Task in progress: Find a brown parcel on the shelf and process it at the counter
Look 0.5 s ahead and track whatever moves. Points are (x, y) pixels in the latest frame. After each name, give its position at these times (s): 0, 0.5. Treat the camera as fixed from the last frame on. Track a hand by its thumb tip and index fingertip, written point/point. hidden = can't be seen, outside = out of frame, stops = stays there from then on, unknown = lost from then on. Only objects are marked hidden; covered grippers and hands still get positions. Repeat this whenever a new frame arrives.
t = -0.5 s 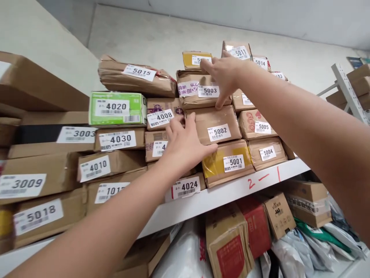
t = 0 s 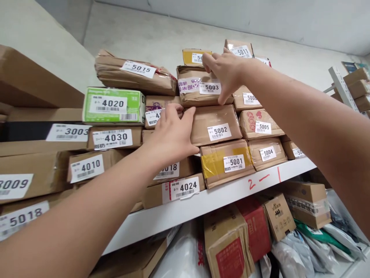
right hand: (206, 93)/(205, 71) (201, 71)/(214, 79)

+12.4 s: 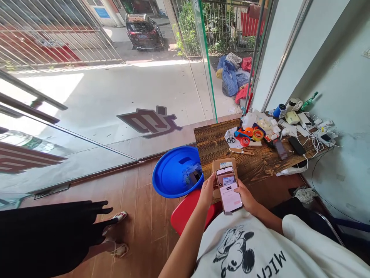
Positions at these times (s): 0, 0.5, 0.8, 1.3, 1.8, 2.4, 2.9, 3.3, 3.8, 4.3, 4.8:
smartphone with lit screen: (229, 190) (229, 188) (227, 189) (225, 194) (220, 194) (221, 195) stops
right hand: (233, 191)/(229, 180) (232, 182)/(229, 177) (228, 180)/(224, 176) (225, 189)/(222, 182) (222, 211)/(218, 188) (228, 205)/(219, 192) (223, 211)/(218, 189) (225, 207)/(219, 191) (224, 204)/(218, 190) (226, 202)/(219, 186) (226, 201)/(221, 187)

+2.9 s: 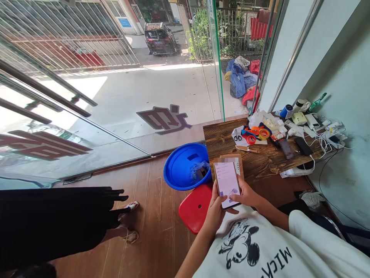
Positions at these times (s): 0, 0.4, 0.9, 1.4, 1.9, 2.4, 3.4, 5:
smartphone with lit screen: (227, 185) (228, 185) (227, 184) (228, 183) (229, 183) (230, 183) (230, 182) (218, 185)
left hand: (227, 195)/(214, 177) (225, 192)/(217, 177) (225, 191)/(216, 176) (225, 194)/(217, 177) (226, 193)/(217, 178) (227, 195)/(221, 176) (225, 195)/(222, 177) (218, 193)/(209, 179)
right hand: (229, 197)/(225, 179) (231, 194)/(225, 180) (230, 191)/(224, 179) (232, 191)/(226, 176) (232, 190)/(227, 177) (231, 184)/(228, 177) (233, 178)/(229, 176) (234, 175)/(238, 170)

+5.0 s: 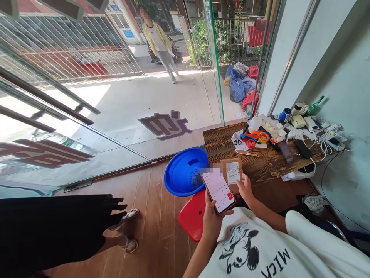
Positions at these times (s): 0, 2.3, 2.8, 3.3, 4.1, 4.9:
small brown cardboard parcel (5002): (232, 175) (228, 178) (222, 170) stops
smartphone with lit screen: (218, 190) (204, 197) (206, 194) (214, 192) (216, 193) (217, 191)
left hand: (218, 199)/(209, 184) (201, 204)/(190, 196) (204, 204)/(192, 193) (209, 200)/(202, 188) (211, 203)/(203, 189) (213, 201)/(204, 189)
right hand: (235, 179)/(238, 175) (231, 189)/(236, 185) (228, 176)/(236, 171) (214, 206)/(212, 189) (221, 201)/(213, 191) (221, 210)/(215, 187)

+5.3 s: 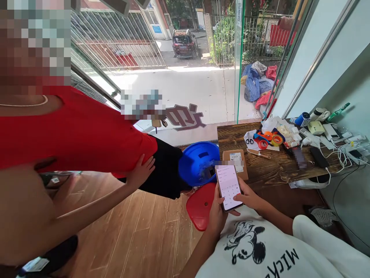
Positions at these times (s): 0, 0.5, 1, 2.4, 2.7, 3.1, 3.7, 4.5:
left hand: (226, 196)/(218, 180) (224, 195)/(218, 179) (224, 196)/(216, 180) (218, 201)/(208, 184) (215, 199)/(208, 186) (214, 200)/(207, 186) (215, 200)/(208, 185) (215, 200)/(210, 181)
right hand: (232, 199)/(226, 180) (229, 207)/(226, 182) (231, 202)/(226, 183) (229, 209)/(223, 189) (228, 208)/(223, 189) (228, 208)/(223, 188) (228, 208)/(223, 187) (237, 202)/(224, 185)

